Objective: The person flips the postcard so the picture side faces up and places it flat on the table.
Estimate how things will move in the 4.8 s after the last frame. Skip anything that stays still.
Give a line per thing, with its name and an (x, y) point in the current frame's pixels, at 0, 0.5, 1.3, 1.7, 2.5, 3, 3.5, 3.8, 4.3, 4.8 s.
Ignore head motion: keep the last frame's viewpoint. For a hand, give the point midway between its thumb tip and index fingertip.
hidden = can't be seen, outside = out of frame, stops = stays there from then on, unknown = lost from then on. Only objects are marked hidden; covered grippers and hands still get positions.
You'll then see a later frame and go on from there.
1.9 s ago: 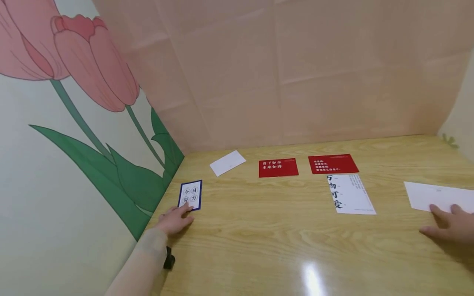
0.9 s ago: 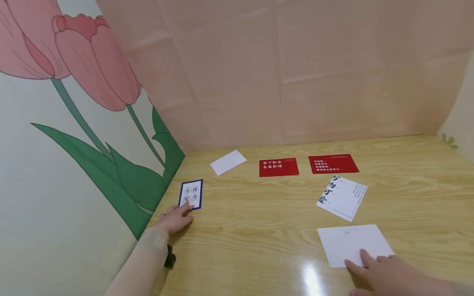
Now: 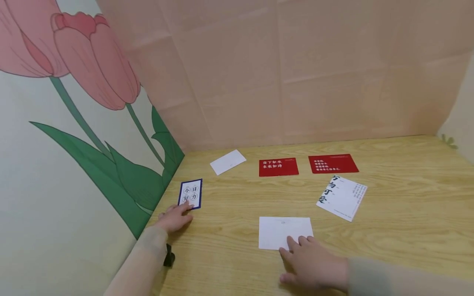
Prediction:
teal postcard with white back: (286, 233) (282, 231) (282, 230) (282, 230) (283, 231) (296, 228) (297, 223) stops
white postcard with black calligraphy: (341, 197) (341, 197) (341, 197) (344, 195) (356, 193) stops
left hand: (202, 210) (221, 208) (278, 244) unknown
right hand: (289, 268) (285, 261) (306, 235) (345, 220) (373, 214) (324, 213) (317, 220) stops

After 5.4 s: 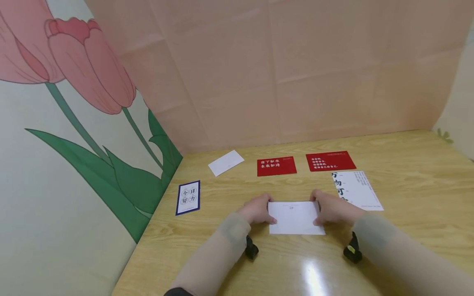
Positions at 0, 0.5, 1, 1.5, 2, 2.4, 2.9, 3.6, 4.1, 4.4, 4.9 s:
teal postcard with white back: (295, 218) (294, 215) (295, 207) (295, 201) (295, 196) (295, 197) (294, 198) (295, 199) (295, 206) (295, 211) (294, 214)
left hand: (284, 213) (282, 207) (280, 206) (279, 201) (277, 193) (279, 194) (281, 197) (281, 198) (280, 199) (283, 202) (283, 208)
right hand: (320, 214) (320, 206) (323, 201) (325, 197) (328, 196) (327, 197) (328, 199) (327, 187) (322, 198) (322, 202) (318, 206)

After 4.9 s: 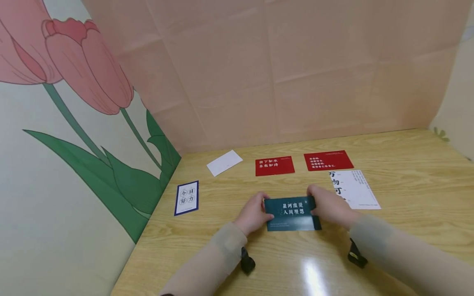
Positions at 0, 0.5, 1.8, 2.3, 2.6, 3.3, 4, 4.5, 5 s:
teal postcard with white back: (293, 214) (292, 215) (300, 194) (305, 186) stops
navy blue postcard with white back: (224, 163) (224, 163) (224, 163) (224, 163) (225, 163) (228, 168) (235, 187) (250, 208) (272, 224)
left hand: (281, 207) (281, 209) (277, 201) (242, 178) (233, 173) (238, 182) (241, 203) (251, 226) (271, 241)
right hand: (316, 206) (316, 208) (304, 213) (308, 207) (308, 208) (308, 208) (309, 208) (309, 207) (312, 200)

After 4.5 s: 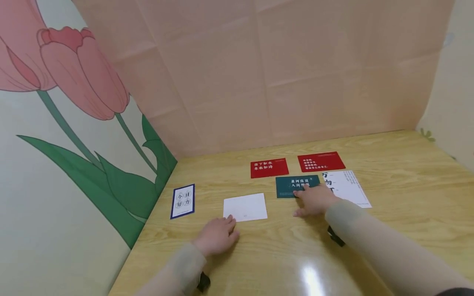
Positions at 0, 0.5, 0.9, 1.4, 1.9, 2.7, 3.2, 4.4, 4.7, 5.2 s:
navy blue postcard with white back: (245, 208) (266, 223) (285, 226) (291, 227) (294, 228) (294, 226) (294, 226) (288, 213) (287, 206) (286, 202)
left hand: (247, 227) (266, 241) (286, 248) (296, 254) (285, 224) (283, 220) (282, 220) (276, 204) (273, 202) (272, 201)
right hand: (303, 207) (305, 200) (305, 199) (314, 219) (316, 220) (316, 220) (316, 221) (316, 209) (316, 206) (316, 200)

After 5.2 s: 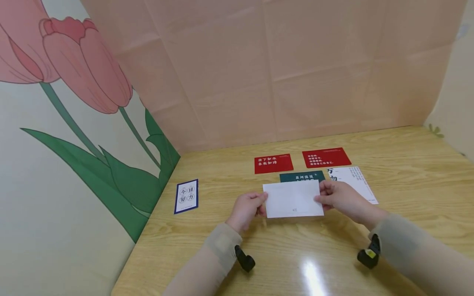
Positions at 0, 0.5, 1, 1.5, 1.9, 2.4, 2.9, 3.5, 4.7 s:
navy blue postcard with white back: (293, 199) (293, 196) (292, 198) (291, 197) (291, 200) (292, 207) (294, 216) (295, 219) (299, 221)
left hand: (277, 197) (273, 193) (277, 194) (276, 196) (277, 198) (276, 202) (280, 208) (281, 213) (292, 232)
right hand: (323, 197) (325, 197) (324, 198) (326, 187) (322, 193) (321, 198) (321, 210) (321, 214) (317, 232)

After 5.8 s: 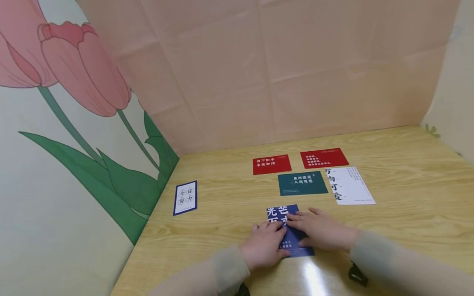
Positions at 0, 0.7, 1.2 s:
navy blue postcard with white back: (289, 230) (258, 217) (238, 196)
left hand: (299, 241) (265, 226) (245, 203)
right hand: (299, 235) (275, 236) (254, 211)

